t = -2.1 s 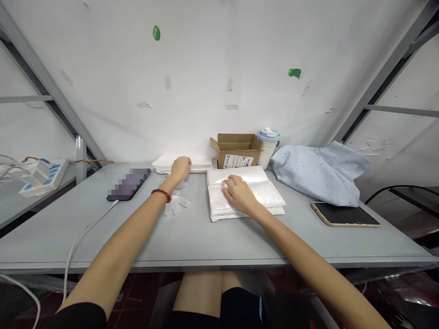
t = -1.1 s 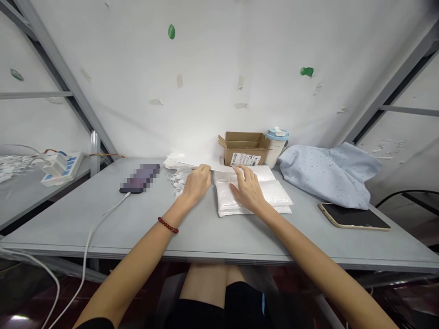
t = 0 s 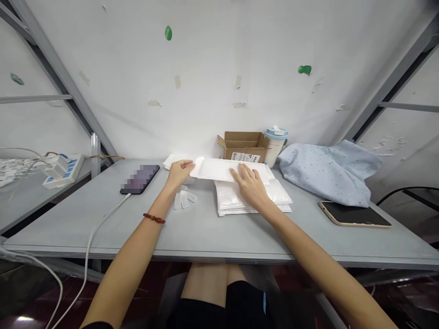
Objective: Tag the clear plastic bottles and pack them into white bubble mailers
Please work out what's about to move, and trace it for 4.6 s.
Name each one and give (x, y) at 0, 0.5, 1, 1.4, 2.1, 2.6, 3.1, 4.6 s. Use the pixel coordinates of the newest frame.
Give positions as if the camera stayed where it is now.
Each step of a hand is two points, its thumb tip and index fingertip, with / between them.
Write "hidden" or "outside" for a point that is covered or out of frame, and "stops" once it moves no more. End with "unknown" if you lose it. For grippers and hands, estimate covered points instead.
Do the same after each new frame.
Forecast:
white bubble mailer: (232, 171) (241, 180) (252, 184) (247, 181) stops
small clear plastic bottle: hidden hidden hidden (195, 188) (200, 185) (194, 163) (209, 175) hidden
left hand: (195, 164)/(194, 163) (214, 178)/(214, 177) (224, 185)/(220, 189) (208, 179)/(206, 183) (201, 187)/(202, 183) (199, 162)/(199, 160) (211, 179)/(208, 174) (208, 185)/(213, 184)
right hand: (244, 180)/(232, 169) (232, 192)/(225, 170) (226, 198)/(225, 170) (235, 187)/(231, 168) stops

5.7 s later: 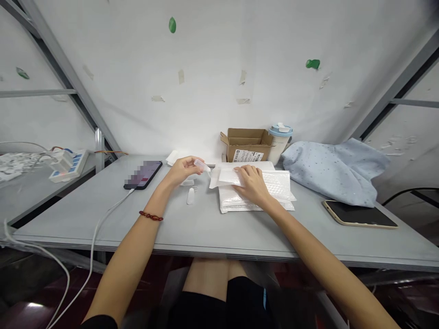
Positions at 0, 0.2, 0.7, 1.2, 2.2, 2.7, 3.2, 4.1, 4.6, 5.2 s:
white bubble mailer: (251, 180) (251, 180) (251, 180) (251, 180) (247, 180) (241, 180) (240, 177) (243, 178) stops
small clear plastic bottle: (202, 165) (210, 174) (217, 172) hidden hidden hidden hidden hidden hidden hidden
left hand: (204, 169)/(205, 164) (214, 176)/(214, 174) (214, 169)/(219, 173) (217, 179)/(216, 179) (219, 179)/(216, 178) (220, 181)/(212, 183) (220, 179)/(217, 177) (224, 182)/(223, 190) (217, 186)/(211, 194) (200, 198)/(190, 198)
right hand: (234, 184)/(234, 171) (234, 183)/(234, 170) (235, 183)/(235, 171) (235, 183)/(234, 170) (233, 184)/(231, 172) (229, 187)/(222, 176) (239, 182)/(225, 172) (242, 179)/(233, 169) (240, 183)/(231, 174) (246, 183)/(233, 171)

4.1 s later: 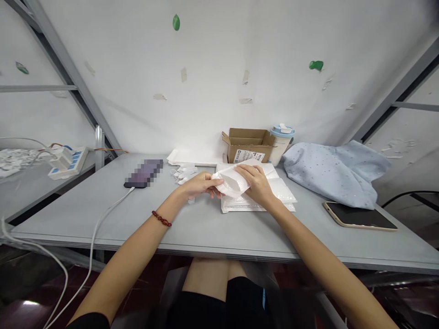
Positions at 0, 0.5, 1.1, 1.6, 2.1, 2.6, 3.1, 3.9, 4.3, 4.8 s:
white bubble mailer: (244, 178) (244, 177) (245, 177) (247, 174) (259, 167) (242, 174) (243, 177) stops
small clear plastic bottle: (191, 198) (191, 198) (195, 202) (206, 187) (195, 160) (207, 165) (220, 174) hidden hidden hidden
left hand: (226, 182)/(224, 190) (219, 186)/(213, 194) (201, 197)/(191, 197) (203, 175)/(200, 177) (195, 159)/(192, 159) (203, 165)/(200, 165) (218, 176)/(217, 177) (228, 194)/(228, 180) (224, 188)/(223, 182) (216, 186)/(214, 189)
right hand: (243, 179)/(235, 169) (241, 183)/(232, 174) (248, 183)/(234, 171) (252, 179)/(242, 165) (255, 172)/(254, 161) (251, 178)/(247, 166) (248, 181)/(235, 170) (242, 186)/(229, 180) (236, 187)/(222, 184) (228, 190)/(217, 187)

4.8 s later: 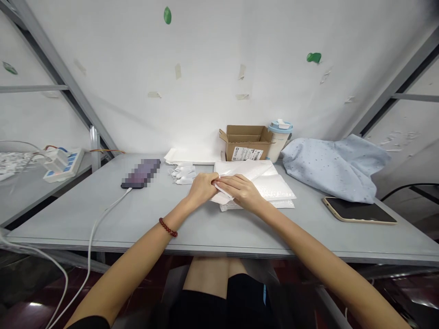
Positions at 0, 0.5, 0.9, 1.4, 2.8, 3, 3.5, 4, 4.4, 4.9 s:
white bubble mailer: (244, 176) (243, 175) (244, 176) (244, 176) (246, 171) (247, 171) (250, 168) (255, 164) (249, 165) (249, 165)
left hand: (214, 184)/(212, 187) (222, 183)/(219, 184) (223, 181)/(219, 184) (221, 182)/(219, 184) (224, 179)/(226, 172) (224, 179)/(228, 176) (224, 176)/(228, 178) (225, 170)/(220, 177) (220, 170)/(220, 168) (203, 163)/(206, 163)
right hand: (227, 188)/(215, 185) (232, 183)/(218, 180) (232, 182)/(217, 178) (230, 183)/(216, 180) (230, 178)/(234, 185) (229, 180)/(233, 185) (234, 174)/(232, 175) (234, 175)/(235, 164) (240, 174)/(236, 169) (240, 172)/(236, 168)

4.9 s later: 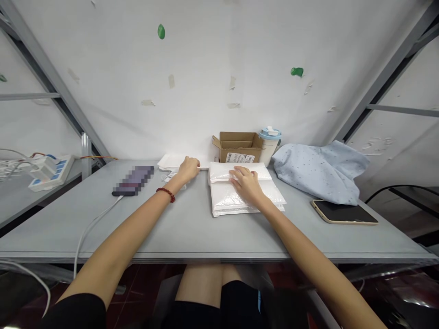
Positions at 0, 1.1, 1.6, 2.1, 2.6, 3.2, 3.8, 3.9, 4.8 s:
white bubble mailer: (188, 162) (187, 158) (208, 165) (222, 164) (232, 173) (246, 185) (243, 180) stops
left hand: (196, 168)/(200, 168) (196, 162)/(200, 161) (225, 182)/(232, 180) (188, 160)/(187, 157) (203, 172)/(203, 167) (221, 184)/(214, 188) (192, 167)/(192, 173) (178, 166)/(179, 169) (169, 159)/(171, 159)
right hand: (232, 177)/(229, 174) (231, 177)/(231, 165) (240, 177)/(231, 167) (247, 175)/(236, 165) (233, 185)/(227, 165) (223, 195)/(223, 167) (229, 186)/(228, 169) stops

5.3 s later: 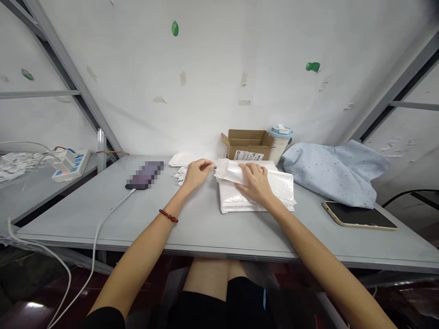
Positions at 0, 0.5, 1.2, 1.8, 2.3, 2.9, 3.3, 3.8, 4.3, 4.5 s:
small clear plastic bottle: hidden hidden (178, 175) (178, 176) (178, 176) (192, 170) (209, 168) (221, 172) hidden hidden
left hand: (214, 166)/(215, 167) (221, 174)/(225, 171) (172, 177)/(176, 174) unknown

